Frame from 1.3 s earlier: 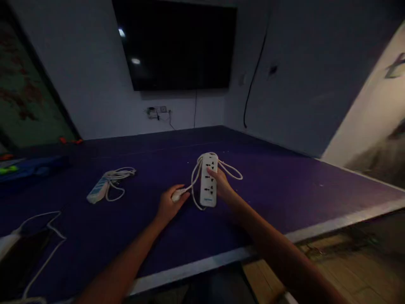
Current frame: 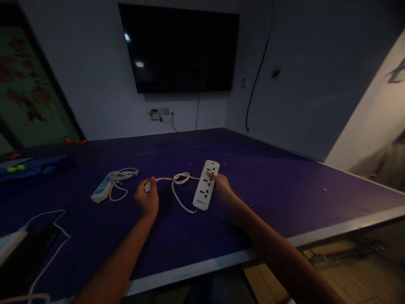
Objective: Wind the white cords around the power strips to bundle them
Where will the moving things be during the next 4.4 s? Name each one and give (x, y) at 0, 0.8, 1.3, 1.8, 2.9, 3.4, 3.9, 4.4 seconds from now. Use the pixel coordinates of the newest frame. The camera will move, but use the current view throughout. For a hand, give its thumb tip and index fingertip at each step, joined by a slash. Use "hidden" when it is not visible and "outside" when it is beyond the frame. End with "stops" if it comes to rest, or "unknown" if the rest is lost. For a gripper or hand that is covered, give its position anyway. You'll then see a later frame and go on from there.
white power strip with white cord: (206, 185) (207, 190) (206, 196) (206, 197) (207, 198) (208, 193) stops
left hand: (154, 179)/(153, 180) (173, 186)/(173, 187) (184, 198)/(185, 197) (186, 201)/(188, 200) (179, 193)/(179, 182) (176, 188)/(175, 179) (173, 182)/(174, 179) (177, 187)/(176, 179)

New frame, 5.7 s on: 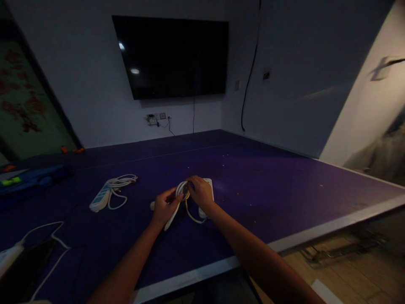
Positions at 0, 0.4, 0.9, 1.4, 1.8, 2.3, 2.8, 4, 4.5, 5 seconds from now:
left hand: (183, 196)/(182, 188) (181, 201)/(185, 186) (188, 209)/(185, 185) (188, 202)/(183, 186) (187, 200)/(181, 188) (184, 200)/(185, 190) (191, 203)/(186, 188) (186, 198)/(183, 198) (180, 193)/(169, 180) (177, 192)/(169, 178)

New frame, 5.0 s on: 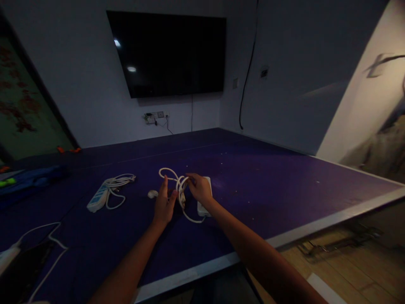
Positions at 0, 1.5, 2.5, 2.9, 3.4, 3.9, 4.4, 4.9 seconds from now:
left hand: (176, 191)/(167, 177) (182, 202)/(183, 192) (179, 197)/(181, 196) (167, 191)/(170, 187) (172, 192)/(172, 186) (182, 198)/(177, 183) (178, 193)/(179, 190) (170, 189)/(173, 187)
right hand: (188, 181)/(185, 176) (183, 195)/(181, 178) (186, 188)/(185, 173) (203, 173)/(203, 166) (221, 172)/(222, 166) (213, 171)/(212, 165) (194, 173)/(189, 171) (206, 191)/(193, 189)

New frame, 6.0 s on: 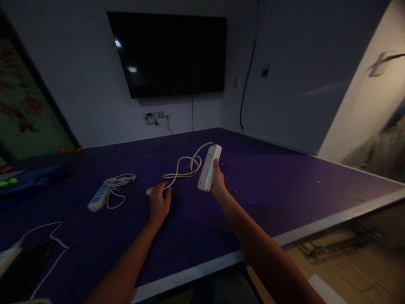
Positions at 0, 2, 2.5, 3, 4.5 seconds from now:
white power strip with white cord: (209, 168) (165, 193) (171, 196) (175, 198) (174, 199)
left hand: (170, 189)/(169, 183) (155, 182)/(171, 185) (164, 184)/(176, 188) (168, 186)/(181, 188) (167, 186)/(182, 192)
right hand: (215, 160)/(203, 168) (227, 167)/(218, 170) (220, 167)/(221, 162) (209, 180)/(205, 180) (233, 170)/(231, 168)

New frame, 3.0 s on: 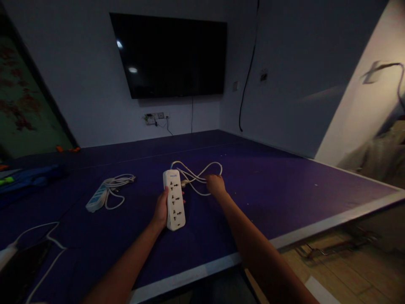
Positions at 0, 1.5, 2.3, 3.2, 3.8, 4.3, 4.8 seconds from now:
white power strip with white cord: (174, 199) (173, 200) (173, 200) (157, 193) (164, 195) (170, 197) (166, 197)
left hand: (168, 187)/(181, 189) (167, 187)/(181, 193) (166, 187)/(181, 193) (149, 186)/(159, 187) (159, 190)/(165, 188) (163, 186)/(175, 190) (156, 186)/(171, 187)
right hand: (209, 182)/(204, 181) (232, 172)/(230, 170) (228, 175)/(228, 172) (204, 182)/(202, 180) (210, 177)/(208, 173) (215, 171)/(214, 165) (214, 177)/(206, 172)

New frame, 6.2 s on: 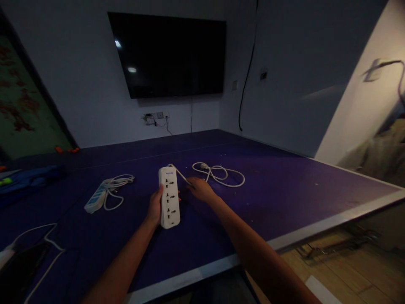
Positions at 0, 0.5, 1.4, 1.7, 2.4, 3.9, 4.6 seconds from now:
white power strip with white cord: (169, 197) (161, 182) (150, 191) (154, 191) (169, 193) (163, 189) (154, 190)
left hand: (163, 184)/(175, 190) (168, 189)/(156, 179) (161, 191)/(155, 179) (165, 193)/(161, 180) (176, 199)/(178, 184) (174, 193)/(170, 177) (166, 189)/(163, 175)
right hand: (190, 187)/(185, 183) (182, 193)/(182, 195) (182, 193)/(183, 193) (179, 192)/(181, 191) (188, 179)/(191, 177) (186, 191)/(183, 193) (183, 196)/(181, 196)

